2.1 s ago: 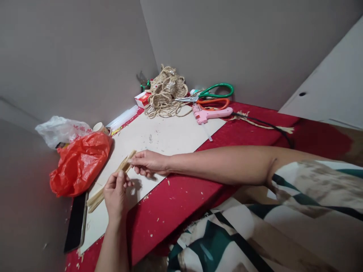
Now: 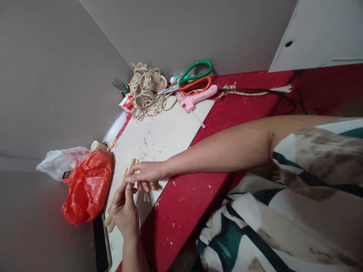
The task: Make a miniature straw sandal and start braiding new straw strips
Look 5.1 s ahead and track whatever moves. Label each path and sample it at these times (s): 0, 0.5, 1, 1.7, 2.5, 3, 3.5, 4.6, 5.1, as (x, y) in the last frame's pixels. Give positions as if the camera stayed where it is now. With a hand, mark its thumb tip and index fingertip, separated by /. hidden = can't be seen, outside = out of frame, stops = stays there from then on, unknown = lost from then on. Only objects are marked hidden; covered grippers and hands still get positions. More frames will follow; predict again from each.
miniature straw sandal: (130, 184) (129, 183) (129, 185) (137, 186) (139, 183) (140, 184) (140, 183) (131, 186) (130, 184)
left hand: (130, 185)/(127, 181) (134, 187)/(131, 183) (130, 187)/(129, 185) (132, 184)/(134, 189) (136, 183)/(139, 184) (138, 183)/(139, 183) (137, 182)/(139, 181) (128, 187)/(131, 187) (120, 190)/(129, 196)
right hand: (124, 182)/(129, 183) (127, 183)/(133, 189) (127, 188)/(134, 193) (139, 185)/(142, 188) (139, 180)/(142, 184) (137, 183)/(144, 182) (135, 180)/(144, 182) (131, 186)/(144, 195) (130, 183)/(139, 189)

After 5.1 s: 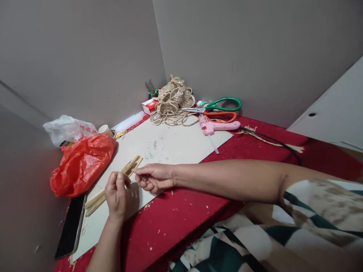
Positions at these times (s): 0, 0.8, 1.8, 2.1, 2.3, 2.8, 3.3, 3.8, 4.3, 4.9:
left hand: (121, 174)/(126, 184) (131, 173)/(129, 173) (128, 172)/(127, 173) unknown
right hand: (131, 171)/(138, 181) (131, 172)/(138, 178) (130, 173)/(134, 180) (130, 173)/(135, 179) (130, 171)/(136, 175) (131, 173)/(136, 175) (130, 174)/(137, 181) (128, 176)/(138, 181) (132, 173)/(138, 175) (135, 166)/(138, 171)

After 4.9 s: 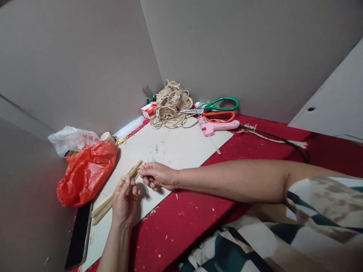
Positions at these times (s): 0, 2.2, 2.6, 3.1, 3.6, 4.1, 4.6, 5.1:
long wide straw strip: hidden hidden hidden hidden (102, 172) (93, 167) (106, 152) (117, 166)
broad flat straw strip: hidden hidden (136, 175) (136, 170) (141, 178) (113, 181) (118, 178) (118, 178)
left hand: (130, 178)/(130, 180) (133, 181)/(131, 178) (118, 169)/(117, 174) (135, 166)/(130, 171) (75, 155)/(87, 158) (50, 178)/(64, 166) (80, 160)/(86, 158) (118, 156)/(120, 157)
right hand: (139, 172)/(142, 177) (133, 164)/(132, 169) (139, 153)/(137, 157) (137, 155)/(137, 161) (139, 159)/(142, 160) (120, 176)/(120, 175) (110, 140)/(108, 143) (116, 155)/(116, 159)

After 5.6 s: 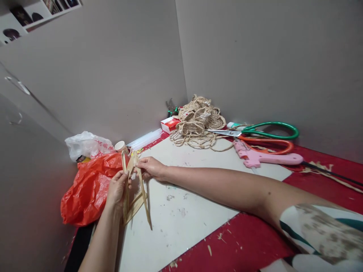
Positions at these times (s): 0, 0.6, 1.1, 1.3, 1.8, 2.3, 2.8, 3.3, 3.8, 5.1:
long wide straw strip: (142, 187) (156, 174) (148, 189) (146, 198) (136, 204) (131, 199) (136, 209) (138, 204) (138, 204) (144, 204)
pale straw strip: (125, 185) (114, 187) (120, 191) hidden hidden hidden hidden hidden hidden hidden
left hand: (131, 172)/(129, 174) (118, 176)/(115, 174) (116, 169)/(114, 168) (136, 171)/(134, 172) (132, 175)/(130, 176) (133, 175)/(127, 173) (133, 171)/(130, 172) (133, 171)/(131, 173) (138, 176)/(133, 174) (134, 173)/(133, 174)
right hand: (132, 165)/(135, 169) (143, 150)/(143, 154) (134, 162)/(138, 162) (132, 168)/(137, 167) (134, 173)/(135, 172) (134, 176)/(134, 174) (135, 179)/(132, 175) (137, 175)/(136, 172) (138, 174)/(137, 172) (137, 176)/(137, 175)

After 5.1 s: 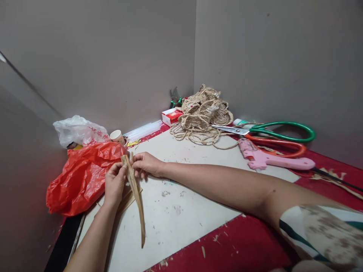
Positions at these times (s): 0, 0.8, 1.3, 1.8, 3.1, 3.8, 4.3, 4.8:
long wide straw strip: (137, 197) (144, 189) (146, 195) (139, 199) (146, 205) (145, 207) (152, 184) (122, 168)
narrow straw strip: hidden (147, 177) (148, 198) (142, 204) (137, 204) (140, 204) (140, 199) (140, 199)
left hand: (128, 165)/(127, 166) (126, 165)/(125, 165) (135, 170)/(130, 164) (129, 166)/(129, 167) (133, 171)/(130, 171) (133, 170)/(131, 171) (127, 166)/(125, 166) (105, 161)/(101, 165)
right hand: (132, 168)/(131, 167) (132, 155)/(134, 157) (130, 167)/(135, 168) (129, 169)/(136, 169) (130, 166)/(133, 166) (132, 169)/(136, 170) (133, 157)/(137, 158) (159, 119)/(161, 121)

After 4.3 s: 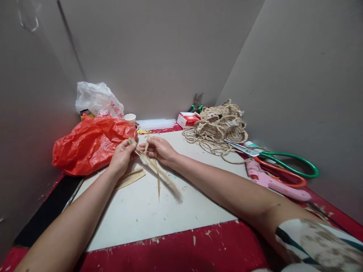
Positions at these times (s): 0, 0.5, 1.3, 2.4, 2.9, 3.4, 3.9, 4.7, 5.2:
long wide straw strip: (157, 169) (132, 145) (120, 175) (127, 174) (127, 176) (127, 176) (130, 177) (134, 182) (136, 178)
narrow straw strip: (158, 175) (158, 175) (158, 175) (158, 175) (154, 160) (160, 166) (161, 157) (152, 159) (173, 170)
thin tapering straw strip: hidden (166, 138) (179, 142) (186, 193) (164, 172) (165, 176) (169, 164) (163, 164) (164, 173)
left hand: (140, 144)/(136, 145) (118, 133)/(113, 136) (117, 136)/(120, 137) (133, 142)/(130, 144) (133, 142)/(134, 142) (134, 141)/(132, 146) (137, 143)/(130, 145) (143, 143)/(145, 146) (134, 137)/(142, 139)
right hand: (145, 139)/(149, 142) (180, 113)/(182, 116) (176, 107)/(180, 107) (158, 165)/(165, 162) (148, 150)/(154, 149) (148, 147)/(150, 147) (145, 153)/(144, 151) (148, 137)/(148, 139) (138, 145)/(138, 145)

